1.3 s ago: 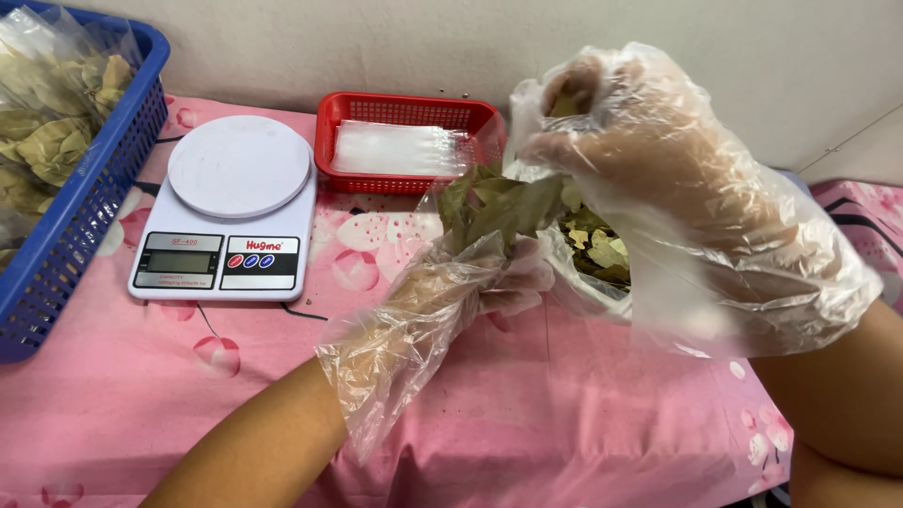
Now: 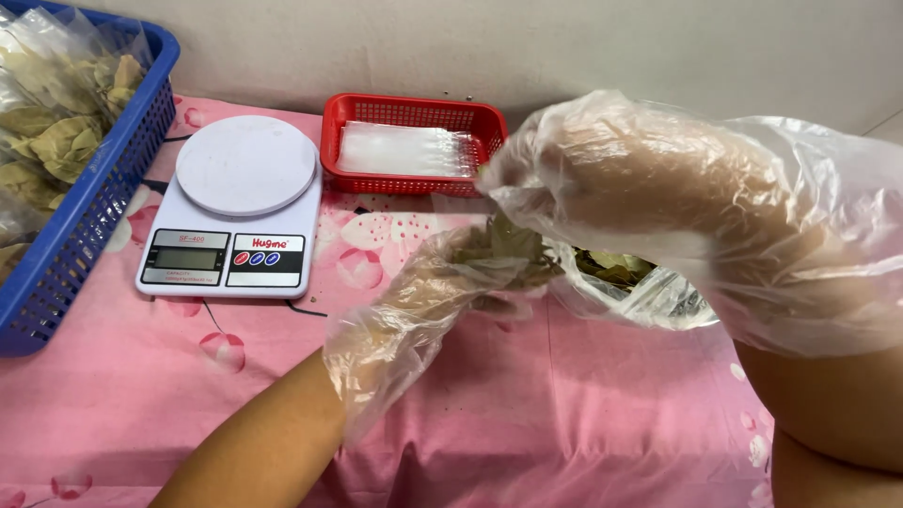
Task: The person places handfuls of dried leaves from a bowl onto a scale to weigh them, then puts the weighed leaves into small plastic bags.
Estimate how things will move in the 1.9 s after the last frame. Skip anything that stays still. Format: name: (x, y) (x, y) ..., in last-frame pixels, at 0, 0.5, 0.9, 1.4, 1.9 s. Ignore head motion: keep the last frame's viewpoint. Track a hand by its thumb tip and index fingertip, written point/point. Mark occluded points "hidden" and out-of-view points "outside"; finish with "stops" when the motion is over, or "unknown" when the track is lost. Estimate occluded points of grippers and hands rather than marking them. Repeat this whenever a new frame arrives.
small clear plastic bag of dried leaves: (505, 247) (481, 235) (486, 235) (493, 235) (489, 253)
left hand: (503, 251)/(536, 244) (486, 228)/(517, 244) (486, 238)/(508, 226) (504, 234)/(502, 201) (506, 265)/(509, 250)
right hand: (505, 196)/(512, 194) (510, 223)/(513, 206) (530, 197)/(486, 155) (525, 158)/(492, 160) (479, 218)/(456, 172)

